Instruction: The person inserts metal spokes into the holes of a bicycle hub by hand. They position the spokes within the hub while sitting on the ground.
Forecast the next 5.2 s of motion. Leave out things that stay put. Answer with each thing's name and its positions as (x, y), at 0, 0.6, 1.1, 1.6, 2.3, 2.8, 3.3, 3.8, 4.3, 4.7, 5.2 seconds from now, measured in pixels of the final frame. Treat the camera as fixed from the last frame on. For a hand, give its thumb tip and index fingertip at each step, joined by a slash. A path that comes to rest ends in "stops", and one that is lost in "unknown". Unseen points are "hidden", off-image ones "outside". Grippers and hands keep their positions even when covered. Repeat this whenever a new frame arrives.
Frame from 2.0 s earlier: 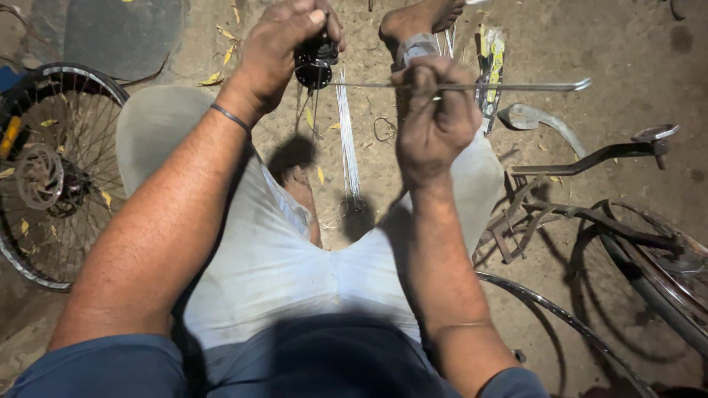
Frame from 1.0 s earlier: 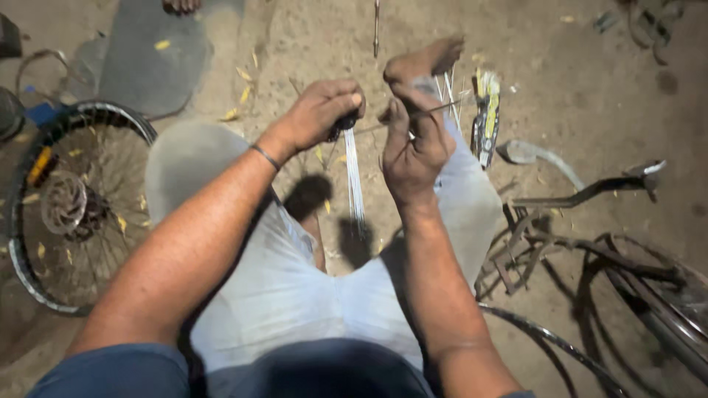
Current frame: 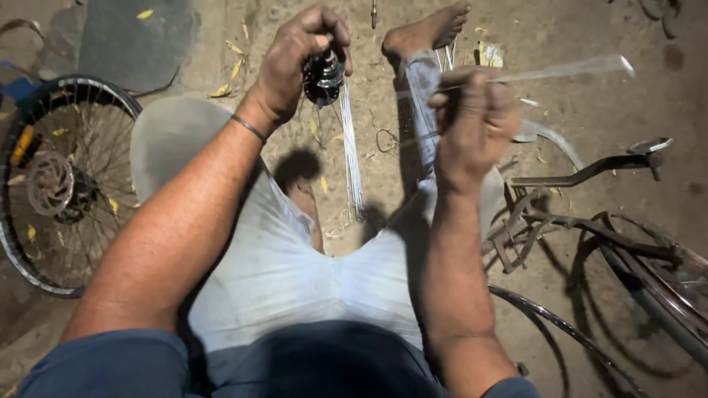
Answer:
black bicycle hub: (323, 75) (319, 74) (328, 88) (319, 85) (333, 71) (334, 66) (339, 69) (342, 75) (343, 87) (341, 87) (338, 82)
small bunch of metal spokes: (509, 77) (508, 92) (430, 58) (544, 98) (421, 100) (449, 82) (492, 69) (506, 67) (462, 79) (500, 77) (496, 96)
left hand: (320, 41)/(340, 41) (322, 38)/(337, 44) (337, 56)/(345, 73) (329, 48)/(340, 65) (354, 57)/(347, 55) (345, 48)/(351, 36) (346, 46)/(353, 38) (345, 42)/(352, 36) (356, 59)/(359, 54) (356, 60)/(358, 57) (346, 48)/(354, 44)
right hand: (472, 79)/(446, 84) (504, 84)/(475, 87) (429, 36)/(419, 42) (482, 84)/(482, 82) (426, 133)/(426, 127) (441, 105)/(448, 96) (434, 82)/(447, 68) (444, 80)/(462, 68) (405, 93)/(414, 74) (457, 83)/(452, 71) (443, 101)/(446, 86)

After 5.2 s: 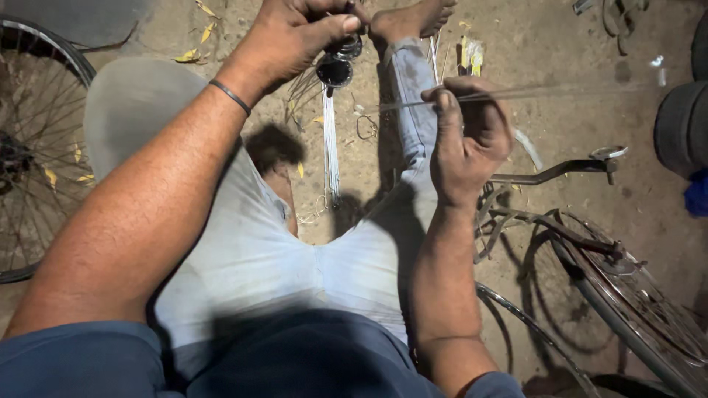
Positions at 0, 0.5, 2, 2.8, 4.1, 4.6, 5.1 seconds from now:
black bicycle hub: (337, 60) (340, 61) (332, 68) (336, 68) (336, 59) (336, 47) (316, 54)
small bunch of metal spokes: (503, 94) (518, 73) (374, 66) (395, 25) hidden hidden hidden
left hand: (351, 24)/(358, 21) (352, 21)/(359, 20) (353, 39)/(359, 32) (352, 48)/(358, 41) (334, 45)/(324, 40) (338, 34)/(341, 21) (320, 34)/(324, 20)
right hand: (450, 93)/(455, 78) (474, 69)/(483, 56) (370, 64)/(376, 43) (366, 54)/(374, 36) (326, 137)/(336, 133) (323, 152)/(329, 146) (343, 113)/(336, 108)

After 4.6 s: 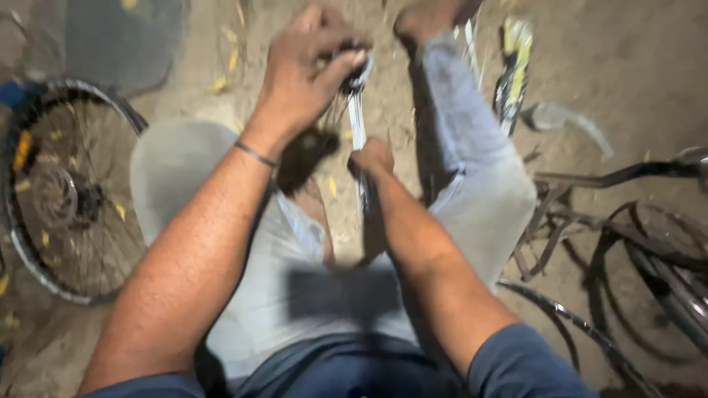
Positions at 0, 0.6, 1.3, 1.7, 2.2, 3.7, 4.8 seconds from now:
black bicycle hub: (354, 73) (334, 79) (342, 74) (346, 71) (347, 77) (352, 92) (350, 93)
small bunch of metal spokes: hidden (363, 155) (462, 92) (565, 119) (554, 123) (502, 94) (509, 94)
left hand: (354, 60)/(357, 44) (337, 59)/(340, 43) unknown
right hand: (357, 159)/(363, 151) (373, 120)/(366, 114) (458, 98)/(459, 88) (520, 113)/(533, 108) (519, 119)/(535, 113) (453, 97)/(459, 78) (471, 97)/(483, 85)

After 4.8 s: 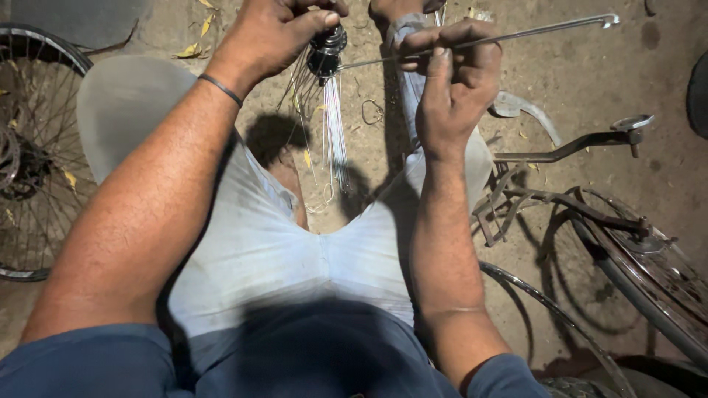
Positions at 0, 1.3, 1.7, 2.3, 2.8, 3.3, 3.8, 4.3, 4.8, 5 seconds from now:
black bicycle hub: (325, 51) (324, 60) (324, 61) (324, 65) (329, 54) (336, 42) (305, 50) (320, 59) stops
small bunch of metal spokes: (476, 43) (473, 37) (485, 37) (347, 23) hidden hidden hidden hidden hidden hidden
small bunch of metal spokes: hidden hidden hidden hidden hidden hidden hidden (452, 71) (494, 76) (490, 76)
left hand: (332, 19)/(337, 12) (334, 32)/(342, 24) (335, 34)/(340, 26) (339, 38)/(342, 27) (340, 35)/(340, 18) (333, 28)/(343, 17) (316, 32)/(321, 18) (328, 36)/(336, 24) stops
right hand: (442, 47)/(452, 33) (434, 41)/(437, 17) (434, 38)/(439, 10) (350, 32)/(357, 3) (331, 138)/(342, 138) (334, 142)/(342, 137) (351, 75)/(345, 71) (452, 65)/(450, 53) (500, 75)/(519, 64) (498, 76)/(512, 71)

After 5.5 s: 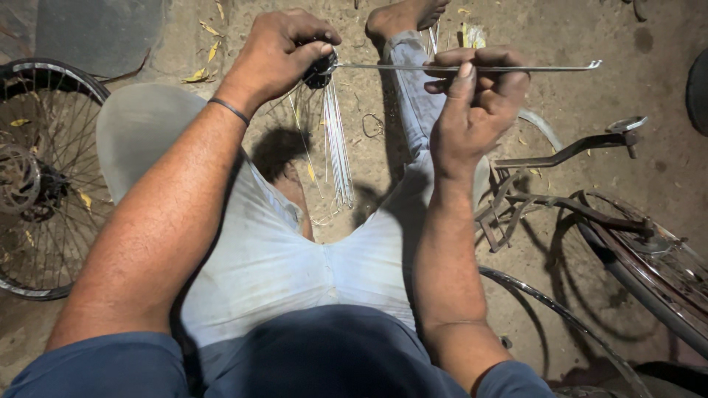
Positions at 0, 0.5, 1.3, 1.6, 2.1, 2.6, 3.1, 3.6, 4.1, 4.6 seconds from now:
black bicycle hub: (319, 69) (323, 70) (322, 80) (321, 76) (319, 78) (324, 92) (327, 89) (325, 87) (324, 83) (325, 90)
small bunch of metal spokes: (467, 67) (355, 36) hidden hidden hidden hidden hidden hidden hidden hidden
single metal spoke: hidden hidden hidden hidden hidden hidden (378, 35) (368, 23) hidden hidden
left hand: (325, 49)/(331, 38) (327, 56)/(332, 42) (324, 60)/(329, 49) (327, 59)/(332, 47) (328, 68)/(332, 57) (331, 68)/(336, 58) (333, 72)/(338, 61) (333, 71)/(339, 61) (332, 70)/(338, 57) (336, 60)/(338, 47)
right hand: (465, 64)/(478, 54) (357, 46)/(367, 7) (344, 98)/(346, 87) (328, 97)/(337, 87) (334, 99)/(338, 89) (342, 82)/(342, 75) outside outside (350, 75)/(355, 61) (325, 98)/(336, 80)

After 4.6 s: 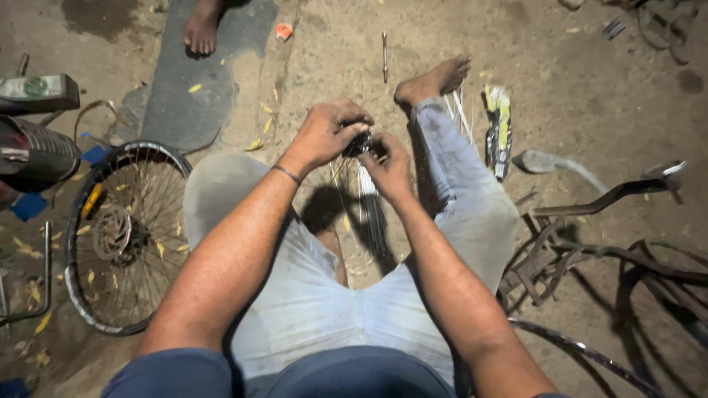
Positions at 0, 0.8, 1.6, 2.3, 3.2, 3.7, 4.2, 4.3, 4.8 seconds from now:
black bicycle hub: (357, 144) (359, 136) (359, 112) (366, 121) (359, 116) (366, 121) (361, 117) stops
left hand: (366, 119)/(368, 109) (367, 125)/(369, 115) (359, 91)/(360, 83) (364, 103)/(368, 93) (358, 100)/(357, 92) (360, 102)/(365, 94) stops
right hand: (360, 150)/(369, 135) (354, 156)/(357, 151) (369, 149)/(374, 133) (374, 150)/(376, 130) (369, 152)/(375, 145) (374, 148)/(366, 144) (374, 146)/(368, 145) (372, 146)/(368, 146) (370, 158)/(361, 150)

